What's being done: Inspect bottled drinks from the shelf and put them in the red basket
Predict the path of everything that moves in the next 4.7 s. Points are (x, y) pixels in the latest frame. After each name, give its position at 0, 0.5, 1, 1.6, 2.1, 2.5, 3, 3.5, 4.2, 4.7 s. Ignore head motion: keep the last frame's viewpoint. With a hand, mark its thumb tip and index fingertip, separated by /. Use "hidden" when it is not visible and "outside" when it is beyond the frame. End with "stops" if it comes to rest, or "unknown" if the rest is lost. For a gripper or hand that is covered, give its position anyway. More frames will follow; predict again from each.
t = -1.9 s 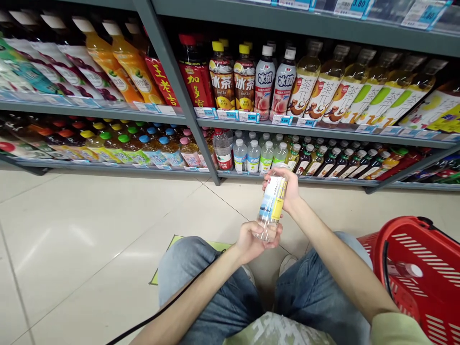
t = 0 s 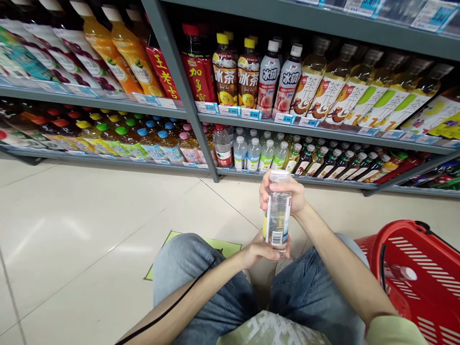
clear soda water bottle with yellow label: (277, 213) (272, 203) (275, 206) (274, 210) (276, 209) (273, 205) (282, 217) (277, 216) (276, 203) (272, 199)
left hand: (277, 259)/(289, 241) (284, 230)/(277, 225) (285, 244)/(284, 237) (289, 244)/(287, 232) (292, 243)/(288, 237) (287, 233)/(277, 227) (284, 264)/(293, 241) (292, 253)/(291, 245) (262, 209)/(264, 212) (256, 209)/(268, 223)
right hand: (271, 185)/(268, 184) (260, 179)/(265, 175) (268, 182)/(270, 176) (263, 189)/(266, 175) (265, 190)/(266, 177) (262, 181)/(270, 176) (273, 182)/(278, 181) (259, 181)/(266, 183) (281, 162)/(291, 165) (278, 166)/(283, 163)

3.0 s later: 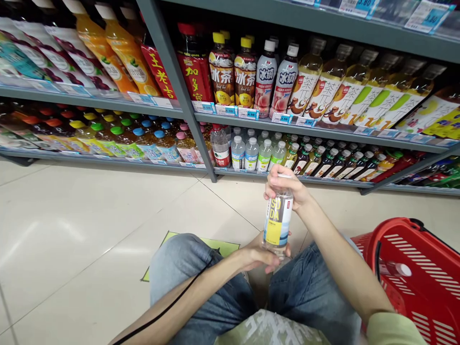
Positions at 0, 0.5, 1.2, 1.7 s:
clear soda water bottle with yellow label: (278, 217) (274, 215) (273, 203) (269, 198)
left hand: (280, 263)/(290, 240) (288, 252)/(288, 244) (259, 208)/(261, 212) (253, 209)/(266, 223)
right hand: (269, 182)/(275, 180) (256, 181)/(263, 182) (278, 161)/(287, 165) (274, 165)/(279, 162)

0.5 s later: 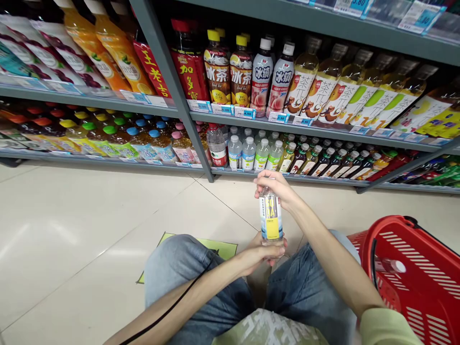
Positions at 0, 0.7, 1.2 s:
clear soda water bottle with yellow label: (271, 215) (270, 203) (266, 198)
left hand: (285, 252)/(286, 244) (256, 208)/(259, 212) (250, 209)/(263, 223)
right hand: (252, 181)/(260, 182) (274, 161)/(284, 164) (271, 165)/(276, 162)

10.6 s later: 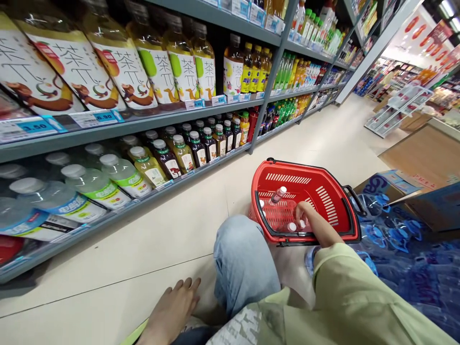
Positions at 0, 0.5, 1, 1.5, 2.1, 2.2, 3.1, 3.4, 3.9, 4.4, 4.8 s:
clear soda water bottle with green label: (300, 226) (294, 208) (288, 186) (50, 319) (55, 314) (71, 302) (105, 282) (102, 281) (96, 284) (93, 285) (92, 287)
left hand: (191, 295)/(199, 280) (192, 297)/(200, 284) (187, 297)/(193, 266) (120, 293)/(94, 286) (110, 330)/(118, 304) (120, 322)/(121, 289) (157, 303)/(92, 283) (157, 302)/(92, 282) (152, 305)/(81, 287) (148, 307)/(76, 289) (147, 307)/(76, 288)

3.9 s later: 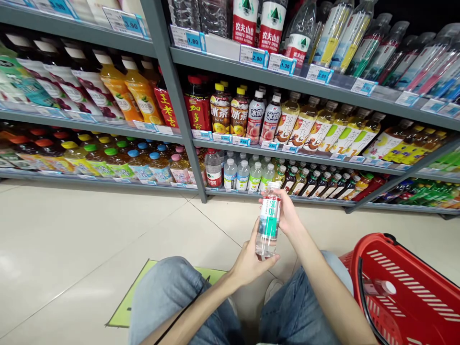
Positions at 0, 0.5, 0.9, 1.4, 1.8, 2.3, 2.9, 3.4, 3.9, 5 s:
left hand: (277, 257)/(258, 217) (275, 256)/(258, 217) (274, 256)/(259, 216) (275, 257)/(259, 217) (274, 256)/(259, 218) (273, 256)/(260, 217) (268, 246)/(261, 215) (269, 248)/(259, 216) (269, 259)/(273, 245) (267, 252)/(270, 258)
right hand: (273, 190)/(268, 191) (274, 191)/(270, 191) (275, 190)/(271, 191) (275, 192)/(271, 192) (275, 191)/(271, 193) (276, 191)/(272, 192) (279, 189)/(277, 191) (281, 190)/(272, 191) (279, 192)/(275, 190) (279, 192)/(278, 190)

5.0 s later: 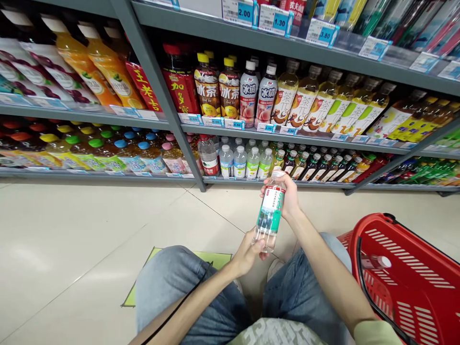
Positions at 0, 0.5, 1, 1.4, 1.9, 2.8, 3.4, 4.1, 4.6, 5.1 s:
clear soda water bottle with green label: (270, 213) (270, 212) (269, 212) (267, 221) (264, 216) (265, 217) (262, 222) (263, 220) (263, 222) (263, 231)
left hand: (265, 240)/(269, 244) (266, 238)/(276, 236) (277, 240)/(268, 223) (270, 254)/(278, 235) (280, 242)/(269, 228) (277, 245)/(268, 229) (280, 246)/(269, 230) (280, 246)/(269, 231) (278, 248)/(269, 233) (272, 267)/(278, 244)
right hand: (276, 177)/(275, 176) (278, 177)/(276, 174) (268, 180)/(270, 173) (269, 185)/(265, 177) (260, 190)/(259, 183) (263, 190)/(262, 183) (262, 195)/(258, 192) (267, 188)/(266, 187) (268, 188)/(268, 186) (266, 189)/(264, 190)

